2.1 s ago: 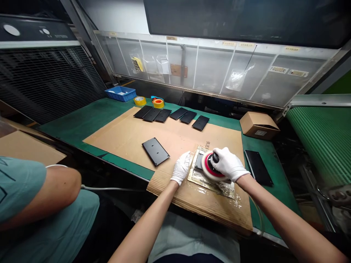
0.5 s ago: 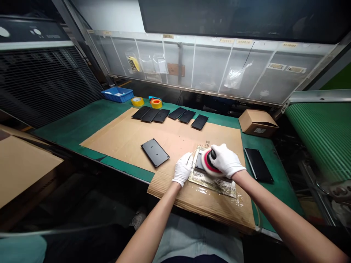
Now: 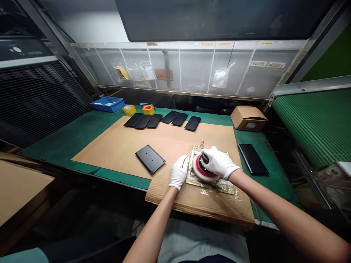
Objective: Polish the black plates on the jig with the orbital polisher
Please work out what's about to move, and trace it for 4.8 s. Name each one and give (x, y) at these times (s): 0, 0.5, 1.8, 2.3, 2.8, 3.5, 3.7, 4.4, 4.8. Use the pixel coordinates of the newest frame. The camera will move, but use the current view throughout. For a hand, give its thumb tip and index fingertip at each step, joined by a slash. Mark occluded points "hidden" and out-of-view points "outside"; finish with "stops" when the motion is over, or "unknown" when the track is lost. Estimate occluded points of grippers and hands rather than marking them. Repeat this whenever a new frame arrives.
red and white orbital polisher: (204, 165) (213, 165) (215, 167) (210, 163) (207, 166) (205, 164) (206, 156) (204, 153) (202, 154)
left hand: (186, 160)/(188, 157) (187, 160)/(188, 156) (186, 160)/(188, 156) (186, 160)/(188, 156) (186, 160)/(188, 156) (186, 160)/(188, 156) (188, 160)/(188, 156) (195, 165)/(190, 154) (195, 167)/(191, 154)
right hand: (204, 158)/(205, 156) (212, 159)/(213, 156) (213, 161)/(215, 157) (209, 157)/(211, 155) (207, 156)/(209, 155) (205, 157)/(206, 154) (203, 151)/(205, 146) (203, 149)/(203, 143) (199, 149)/(200, 143)

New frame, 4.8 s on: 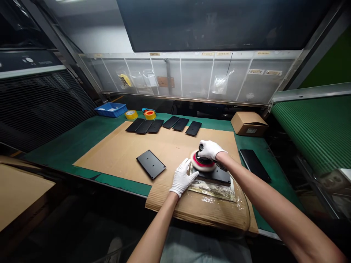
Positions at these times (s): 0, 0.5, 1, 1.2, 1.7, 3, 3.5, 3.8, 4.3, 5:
red and white orbital polisher: (203, 159) (205, 160) (203, 161) (206, 161) (219, 161) (222, 167) (221, 152) (220, 155) (225, 163) (209, 159)
black plate: (212, 173) (212, 173) (212, 174) (211, 174) (211, 172) (211, 166) (211, 167) (211, 167) (211, 168) (211, 170)
left hand: (196, 173)/(191, 160) (199, 175)/(194, 159) (200, 175)/(195, 157) (200, 176)/(195, 158) (198, 178)/(197, 164) (195, 172)/(194, 160) unknown
right hand: (200, 154)/(200, 149) (201, 154)/(201, 149) (200, 155)/(200, 149) (203, 155)/(203, 149) (217, 156)/(217, 150) (220, 162)/(221, 157) (218, 161)/(219, 154) (218, 161)/(219, 154) (224, 159)/(226, 156) (208, 156)/(209, 151)

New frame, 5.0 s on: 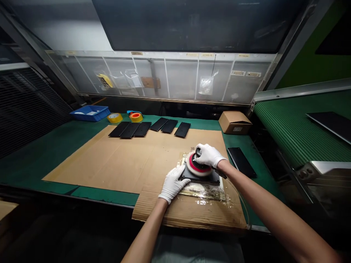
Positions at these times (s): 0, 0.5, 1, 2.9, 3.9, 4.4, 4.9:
red and white orbital polisher: (199, 161) (217, 164) (213, 154) (219, 156) stops
black plate: (200, 174) (200, 173) (201, 173) (192, 213) (191, 216) (131, 170) (127, 171)
black plate: (332, 126) (332, 126) (332, 126) hidden hidden hidden (197, 195)
left hand: (189, 180)/(187, 166) (189, 180)/(186, 167) (189, 180)/(186, 165) (167, 191)/(187, 188) (166, 188)/(186, 180) (132, 170)/(131, 164) unknown
right hand: (198, 158)/(198, 153) (214, 159)/(217, 153) (206, 162)/(208, 149) unknown

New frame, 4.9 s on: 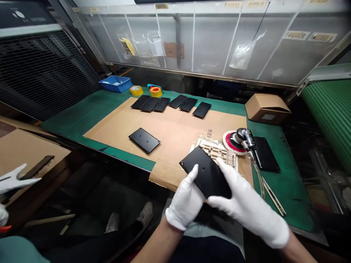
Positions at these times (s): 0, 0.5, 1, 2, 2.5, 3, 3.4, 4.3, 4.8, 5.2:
red and white orbital polisher: (237, 141) (237, 141) (237, 141) (237, 141) (237, 141) (237, 141) (234, 139) (207, 147) (206, 148) (205, 150)
black plate: (206, 174) (210, 192) (206, 211) (206, 217) (215, 158) (220, 156) (222, 156) (211, 157) stops
slim metal utility knife: (274, 197) (272, 188) (235, 208) (226, 222) (279, 177) hidden hidden (271, 177) stops
right hand: (218, 188)/(222, 156) (271, 194)/(271, 191) (239, 219)/(234, 198) (230, 233)/(222, 214) (276, 183)/(275, 178) (268, 146)/(277, 138) (232, 134)/(238, 128) (205, 142)/(206, 139) stops

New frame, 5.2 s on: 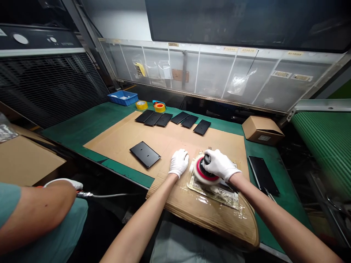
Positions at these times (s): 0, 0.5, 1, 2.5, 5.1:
red and white orbital polisher: (207, 168) (205, 166) (213, 168) (222, 180) hidden
left hand: (188, 155)/(188, 153) (188, 156)/(189, 154) (187, 156)/(189, 153) (188, 156)/(189, 154) (103, 128)/(99, 126)
right hand: (206, 161)/(206, 158) (203, 161)/(204, 157) (212, 162)/(212, 157) (223, 177)/(221, 167) unknown

